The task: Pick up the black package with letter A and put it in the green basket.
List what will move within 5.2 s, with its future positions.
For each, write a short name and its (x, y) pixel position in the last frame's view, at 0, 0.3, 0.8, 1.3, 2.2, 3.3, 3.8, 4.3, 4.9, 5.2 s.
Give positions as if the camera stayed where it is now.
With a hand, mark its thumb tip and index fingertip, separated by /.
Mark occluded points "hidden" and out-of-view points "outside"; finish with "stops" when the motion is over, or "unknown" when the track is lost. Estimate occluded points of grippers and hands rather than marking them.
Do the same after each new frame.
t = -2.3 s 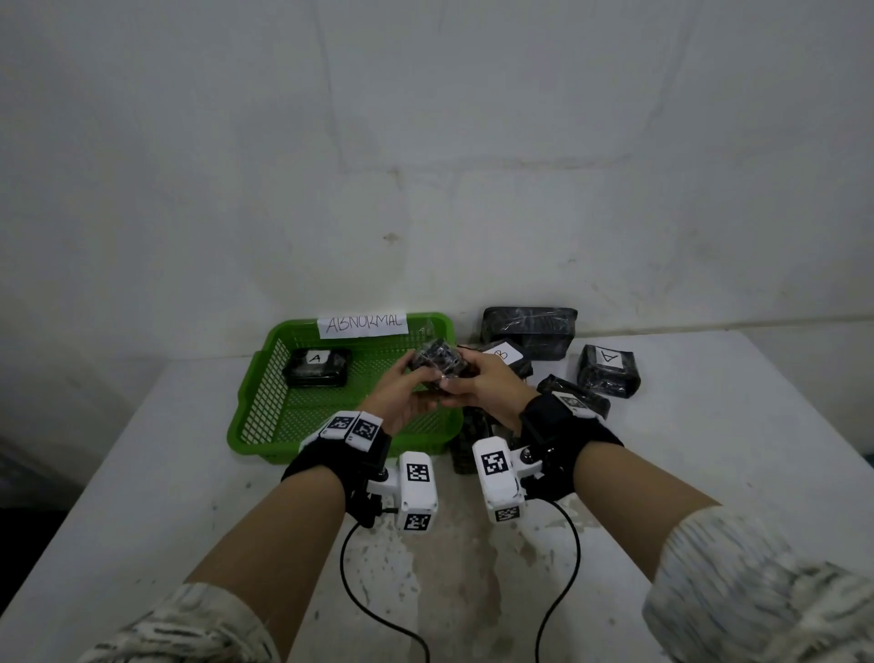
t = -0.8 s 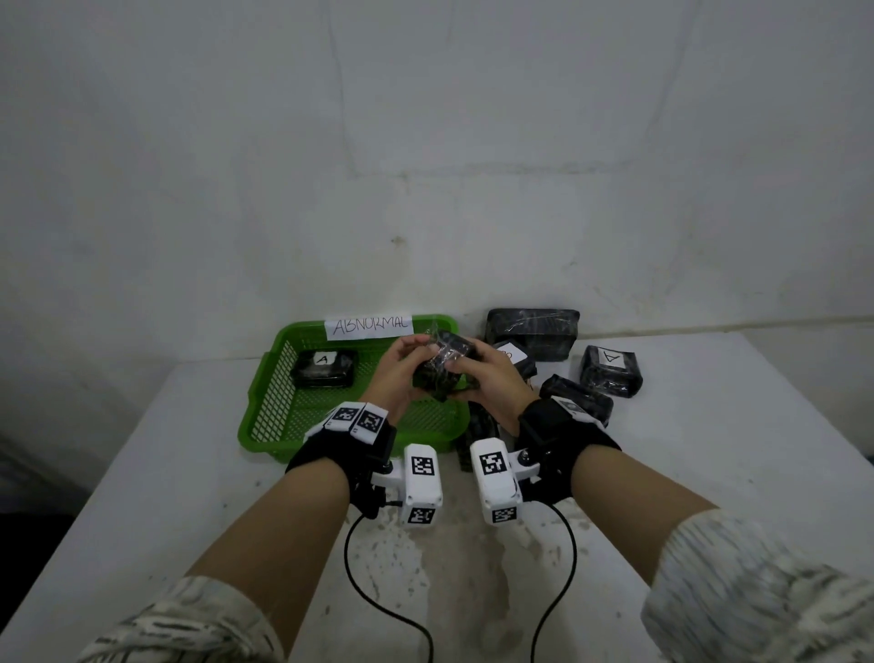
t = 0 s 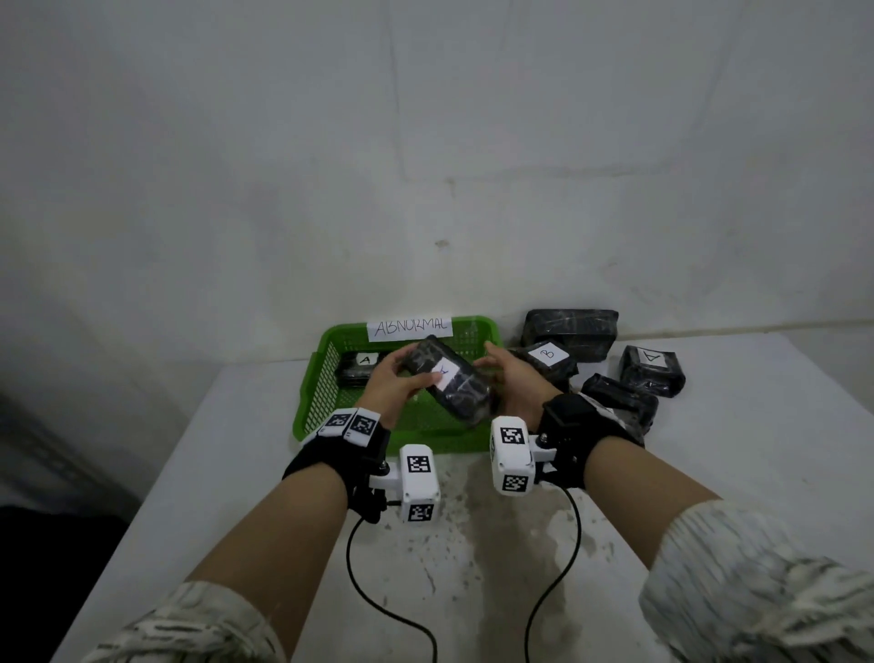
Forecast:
long black package with small A label: (449, 379) (441, 390) (428, 358) stops
black package with large A label: (653, 370) (653, 370) (653, 370) (653, 370) (653, 370) (609, 366) (592, 323) (554, 361) (557, 364) (562, 362)
left hand: (439, 382)/(425, 350) (429, 374)/(419, 342) (333, 362)/(321, 350) (323, 370)/(309, 367) (486, 363)/(459, 352) (504, 384)/(485, 369) (531, 343)/(519, 338) (530, 340)/(526, 317) (545, 362)/(516, 335) (549, 359)/(522, 334)
right hand: (477, 351)/(466, 368) (442, 368)/(455, 346) (440, 348)/(453, 355) (439, 353)/(448, 364) (543, 318)/(539, 314) (606, 368)/(627, 375) (587, 311)/(603, 325) (561, 338)/(557, 340) (560, 361)/(555, 349) (559, 363)/(559, 349)

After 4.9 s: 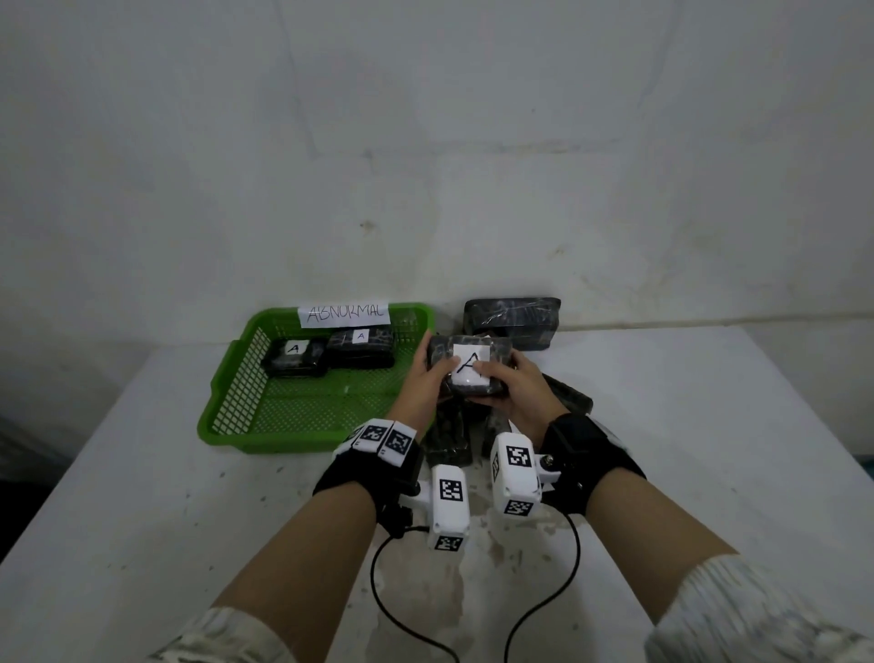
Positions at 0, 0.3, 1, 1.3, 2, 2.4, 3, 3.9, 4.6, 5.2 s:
black package with large A label: (471, 366) (477, 365) (473, 383) (469, 380) (462, 366) (451, 379) (470, 387) (479, 371) (470, 379) (476, 382)
left hand: (458, 365)/(435, 332) (462, 362)/(441, 331) (465, 375)/(453, 338) (458, 363)/(453, 341) (460, 378)/(439, 341) (461, 357)/(462, 356) (466, 370)/(471, 359) (465, 385)/(463, 360) (472, 364)/(454, 372) (475, 368)/(461, 357)
right hand: (474, 364)/(475, 349) (473, 366)/(482, 348) (480, 365)/(470, 367) (473, 366)/(465, 372) (471, 368)/(470, 354) (478, 387)/(474, 366) (481, 360)/(479, 359) (472, 383)/(489, 342) (488, 402)/(480, 373) (483, 358)/(476, 344)

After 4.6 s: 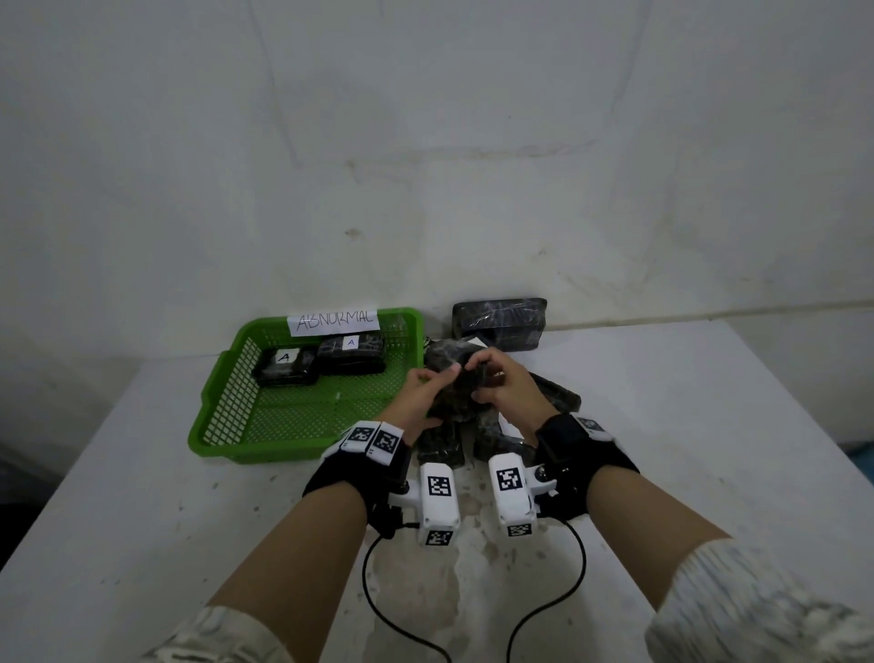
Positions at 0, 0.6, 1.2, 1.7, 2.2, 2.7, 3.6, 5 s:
black package with large A label: (457, 380) (464, 383) (461, 381) (458, 377) (481, 360) (464, 382) (440, 376) (467, 377)
left hand: (459, 365)/(442, 375) (462, 369)/(448, 359) (459, 380)/(445, 356) (460, 372)/(433, 353) (449, 364)/(456, 349) (451, 372)/(436, 362) (441, 372)/(423, 350) (440, 364)/(451, 371)
right hand: (476, 403)/(467, 374) (469, 359)/(463, 346) (467, 376)/(461, 344) (468, 397)/(451, 360) (500, 364)/(503, 345) (458, 358)/(447, 369) (446, 396)/(457, 342) (504, 347)/(478, 389)

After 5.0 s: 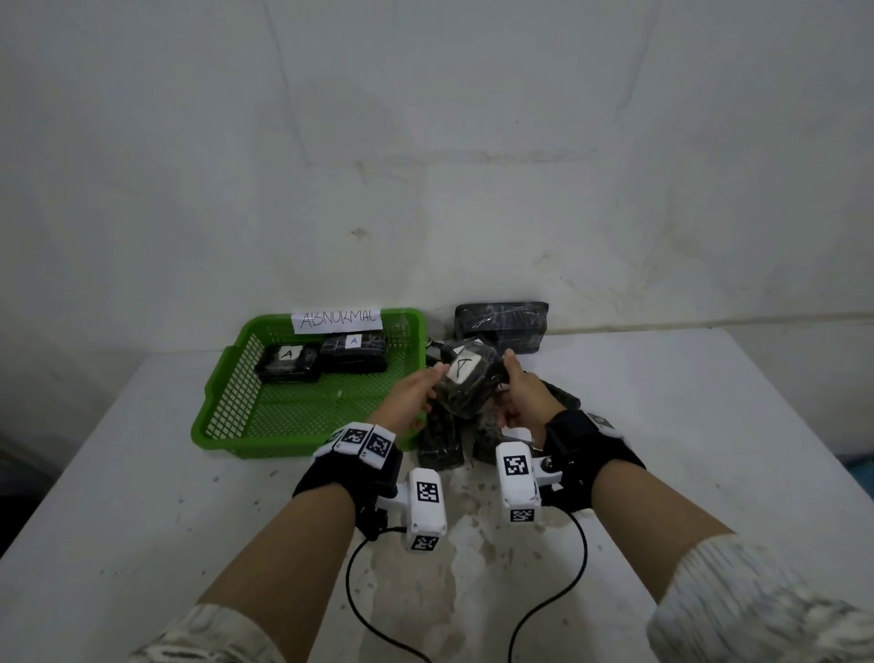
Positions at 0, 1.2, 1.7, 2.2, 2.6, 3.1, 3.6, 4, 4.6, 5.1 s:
black package with large A label: (468, 377) (468, 389) (455, 382) (426, 379) (375, 384) (328, 382) (294, 383) (278, 385) stops
left hand: (443, 364)/(453, 371) (453, 371)/(447, 376) (443, 367)/(444, 355) (390, 383)/(391, 380) (338, 385)/(344, 357) (308, 371)/(304, 352) (222, 387)/(210, 381) (223, 387)/(223, 387) (231, 395)/(218, 383) (388, 363)/(372, 348)
right hand: (506, 348)/(479, 389) (471, 367)/(463, 375) (447, 372)/(442, 375) (436, 377)/(444, 348) (402, 367)/(414, 364) (339, 374)/(346, 381) (299, 379)/(308, 386) (280, 380)/(300, 390) (309, 364)/(327, 376) (432, 326)/(440, 320)

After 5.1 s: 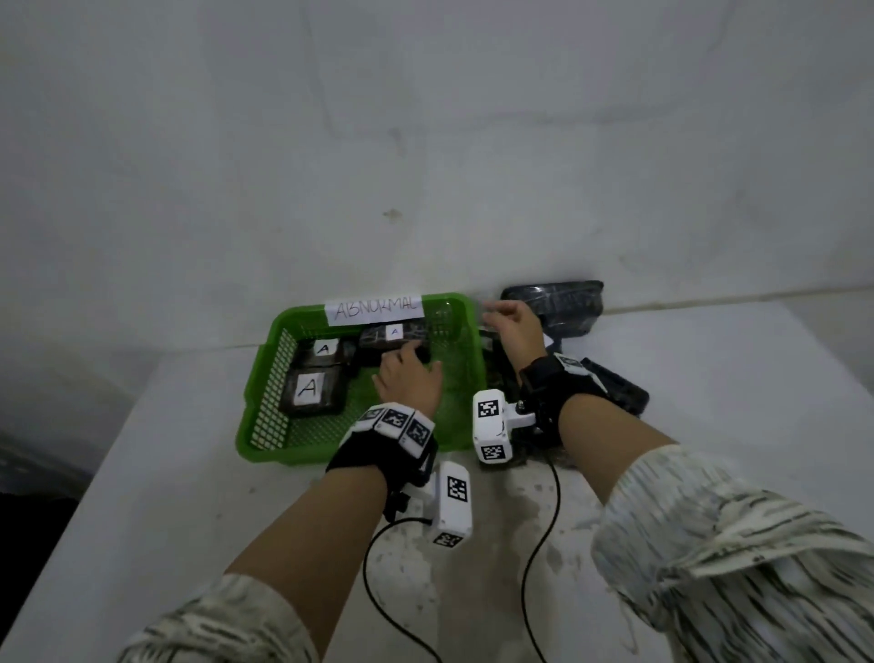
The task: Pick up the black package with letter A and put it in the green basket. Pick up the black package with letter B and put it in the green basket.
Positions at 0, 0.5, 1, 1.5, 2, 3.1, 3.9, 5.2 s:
slim black package with A label: hidden hidden hidden (558, 338) (538, 345) (525, 367) (512, 380) (504, 375)
small black package with B label: (549, 343) (549, 343) (523, 348) stops
left hand: (435, 360)/(414, 343) (490, 368)/(462, 353) (482, 376)/(466, 356) (488, 374)/(460, 348) (525, 340)/(523, 340) (524, 382)/(511, 351) (493, 373)/(498, 373) (496, 390)/(479, 366)
right hand: (481, 317)/(488, 310) (569, 323)/(565, 326) (549, 374)/(545, 370) (539, 350)/(562, 340) (528, 383)/(549, 315) (523, 353)/(509, 361) (526, 380)/(522, 375) (501, 405)/(500, 381)

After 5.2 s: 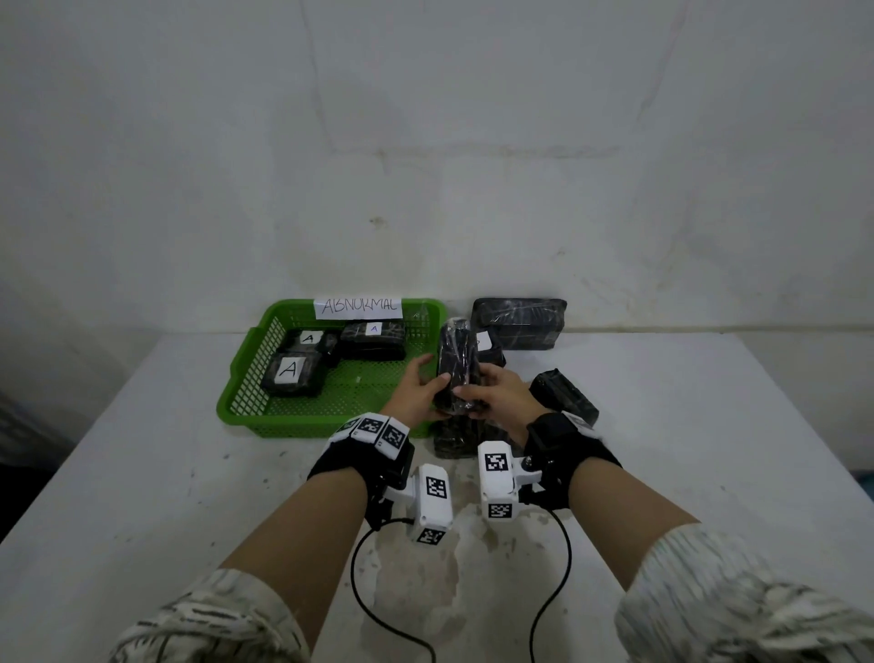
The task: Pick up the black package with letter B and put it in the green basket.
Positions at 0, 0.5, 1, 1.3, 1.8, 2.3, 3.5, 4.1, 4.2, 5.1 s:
slim black package with A label: (457, 365) (465, 384) (454, 374) (461, 376) (459, 372) (454, 376) (440, 365) (459, 364) (459, 361) (466, 376)
left hand: (447, 376)/(438, 356) (452, 363)/(451, 356) (446, 354)/(420, 345) (459, 381)/(440, 349) (438, 377)/(447, 365) (452, 349)/(430, 341) (440, 371)/(402, 341) (452, 362)/(441, 347) (451, 357)/(443, 345) (451, 338)/(449, 316)
right hand: (450, 389)/(455, 371) (462, 376)/(482, 379) (453, 382)/(457, 375) (462, 381)/(462, 374) (479, 371)/(471, 360) (461, 386)/(475, 363) (445, 396)/(446, 357) (469, 356)/(456, 348) (464, 362)/(456, 347) (506, 416)/(485, 379)

